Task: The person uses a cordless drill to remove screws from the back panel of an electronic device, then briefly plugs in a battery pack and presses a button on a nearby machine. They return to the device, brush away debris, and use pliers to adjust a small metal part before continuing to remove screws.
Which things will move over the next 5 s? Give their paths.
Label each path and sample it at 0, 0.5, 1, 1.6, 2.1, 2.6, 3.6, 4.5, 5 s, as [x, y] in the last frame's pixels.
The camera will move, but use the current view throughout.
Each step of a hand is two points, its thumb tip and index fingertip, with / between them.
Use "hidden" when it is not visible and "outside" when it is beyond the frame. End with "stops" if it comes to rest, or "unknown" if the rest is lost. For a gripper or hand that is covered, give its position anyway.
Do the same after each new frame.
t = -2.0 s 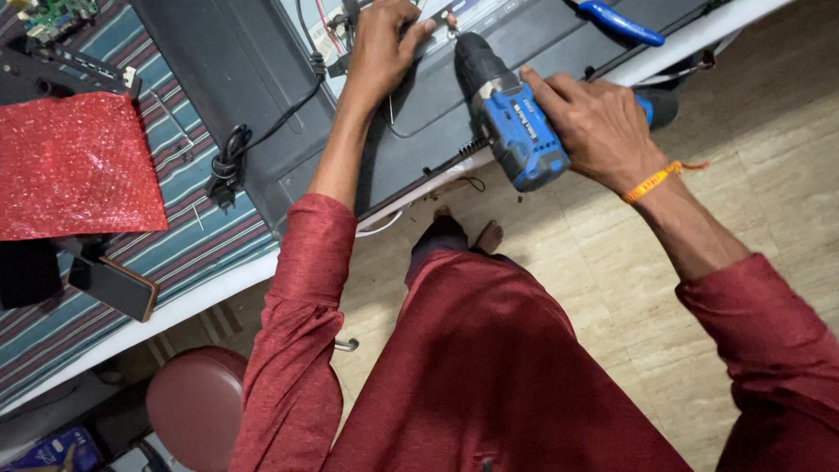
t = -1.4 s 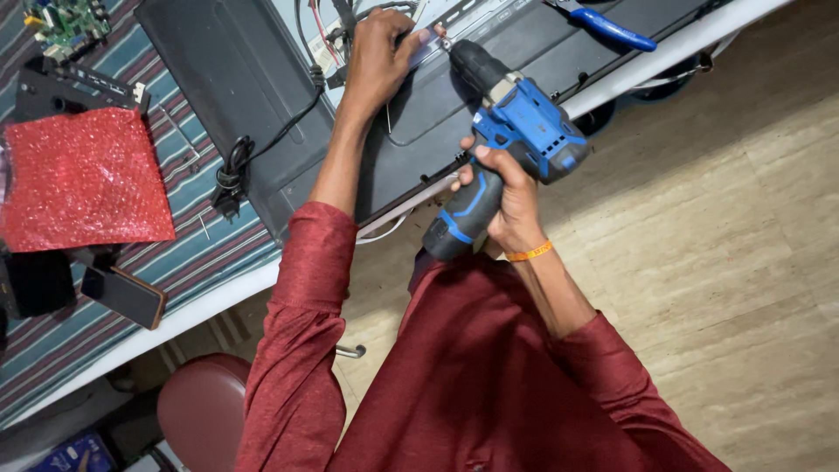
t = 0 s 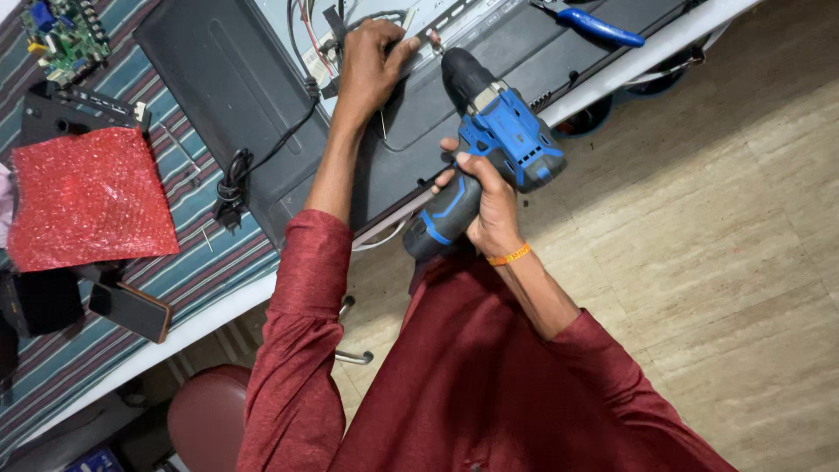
black drill battery pack: [418, 244] [414, 242] [415, 243] [418, 242] [439, 241] [436, 247] [420, 243] [443, 242] [441, 242]

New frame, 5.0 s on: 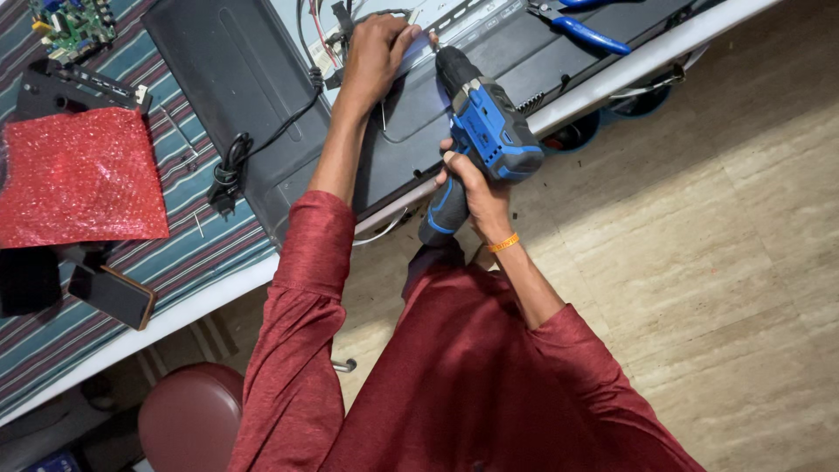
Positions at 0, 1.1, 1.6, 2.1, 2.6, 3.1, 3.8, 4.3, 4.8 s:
blue and black cordless drill: [485, 125] [461, 130] [462, 128] [454, 129] stops
right hand: [451, 154]/[446, 144] [429, 162]/[434, 150] [429, 162]/[435, 165] stops

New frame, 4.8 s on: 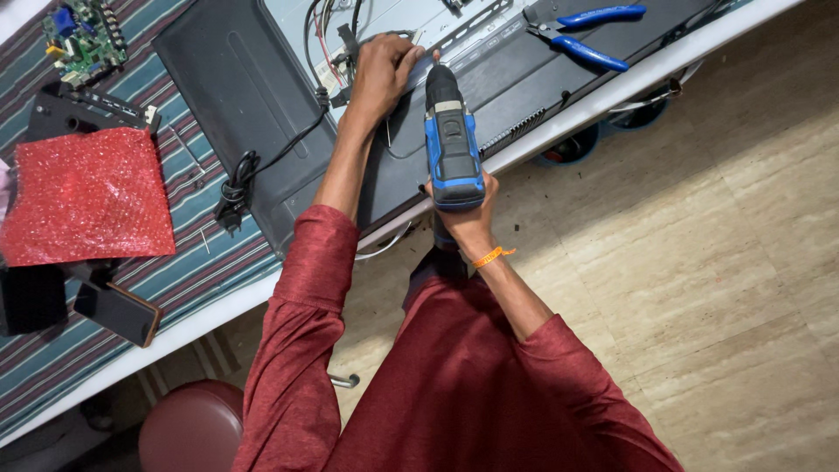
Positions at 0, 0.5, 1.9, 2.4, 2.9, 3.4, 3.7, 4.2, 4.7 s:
blue and black cordless drill: [451, 146] [454, 142] [472, 143] [477, 141] [482, 141] [488, 148] [516, 164] [571, 260] [568, 277]
black drill battery pack: [444, 241] [443, 240] [445, 242] [443, 243] [438, 244] [433, 248] [453, 259] [527, 323] [513, 335]
left hand: [420, 48]/[414, 50] [421, 48]/[415, 49] [421, 47]/[411, 51] [422, 48]/[413, 49] [420, 47]/[413, 49] [419, 47]/[410, 50] [420, 49]/[412, 51] [434, 58]/[407, 58] [409, 61]/[403, 52]
right hand: [429, 177]/[442, 175] [429, 175]/[441, 176] [444, 175]/[448, 166] [447, 172]/[451, 163] [449, 172]/[450, 157] [453, 165]/[451, 160] [480, 188]/[473, 163] [527, 279]/[534, 248] [526, 294]/[524, 260]

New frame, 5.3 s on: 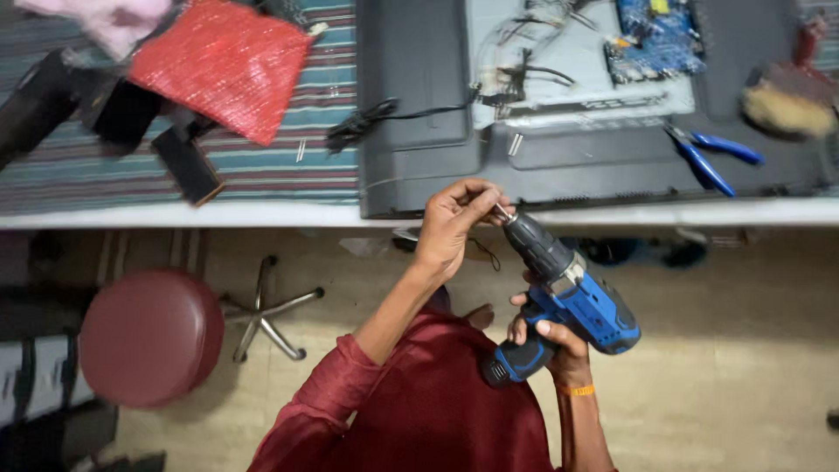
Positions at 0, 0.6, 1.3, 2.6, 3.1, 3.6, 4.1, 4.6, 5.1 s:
blue and black cordless drill: [570, 299] [349, 248] outside outside outside stops
black drill battery pack: [498, 371] [315, 329] [80, 416] outside outside outside outside outside outside
left hand: [488, 195]/[497, 193] [294, 274]/[316, 281] [62, 424]/[83, 407] outside outside outside outside outside outside
right hand: [541, 329]/[527, 277] [321, 277]/[318, 257] outside outside outside outside outside outside outside

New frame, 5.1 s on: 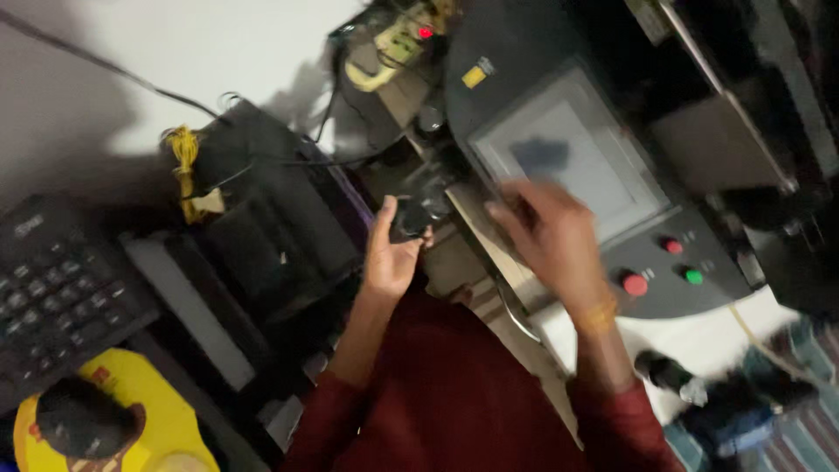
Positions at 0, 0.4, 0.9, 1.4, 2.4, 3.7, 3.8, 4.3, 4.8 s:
black drill battery pack: [413, 215] [372, 195] [349, 186] [348, 201] [362, 194] [340, 216] [339, 218] [339, 213] [341, 207]
left hand: [387, 202]/[408, 201] [346, 187]/[372, 182] [319, 182]/[343, 169] [319, 194]/[344, 183] [331, 188]/[356, 182] [308, 214]/[329, 203] [309, 214]/[333, 205] [308, 215]/[330, 203] [311, 206]/[335, 199]
right hand: [505, 212]/[513, 190] [430, 52]/[431, 52] [438, 57]/[440, 41] outside/[417, 0] outside/[437, 9] [370, 13]/[359, 4] outside outside outside

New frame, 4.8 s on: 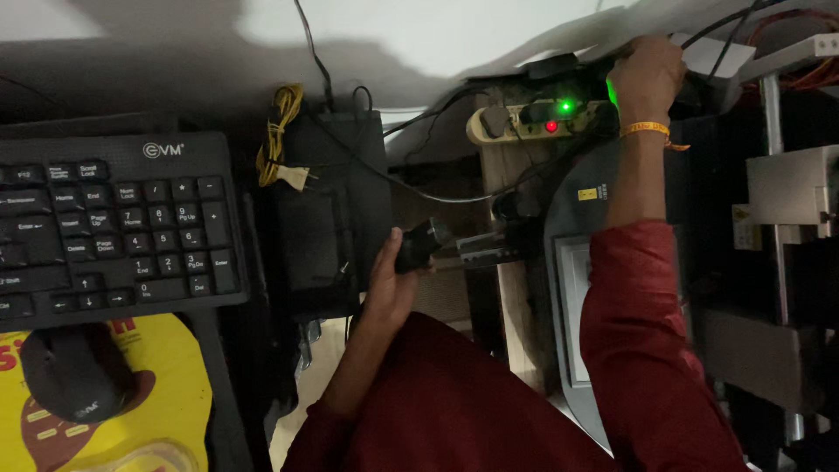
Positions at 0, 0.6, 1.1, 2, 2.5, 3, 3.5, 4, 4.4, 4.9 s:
black drill battery pack: [419, 245] [417, 249] [419, 250] [427, 256] [428, 257] [428, 196] [437, 201] [451, 191] [483, 149] [513, 163]
thin black charger cable: [613, 59] [600, 63] [603, 65] [580, 67] [582, 44] [500, 163] [470, 179] [486, 180] [534, 170] hidden
left hand: [394, 232]/[415, 234] [394, 235]/[413, 238] [394, 238]/[413, 240] [404, 243]/[424, 244] [406, 243]/[425, 241] [403, 198]/[420, 184] [411, 197]/[437, 193] [438, 196]/[438, 187] [487, 165]/[469, 139] [517, 175]/[510, 137]
right hand: [627, 64]/[630, 59] [599, 69]/[608, 67] [604, 80]/[614, 71] [576, 76]/[586, 68] [576, 48]/[588, 37] [502, 163]/[498, 159] [476, 180]/[476, 175] [488, 184]/[482, 178] [554, 229]/[552, 213] [543, 316]/[540, 301]

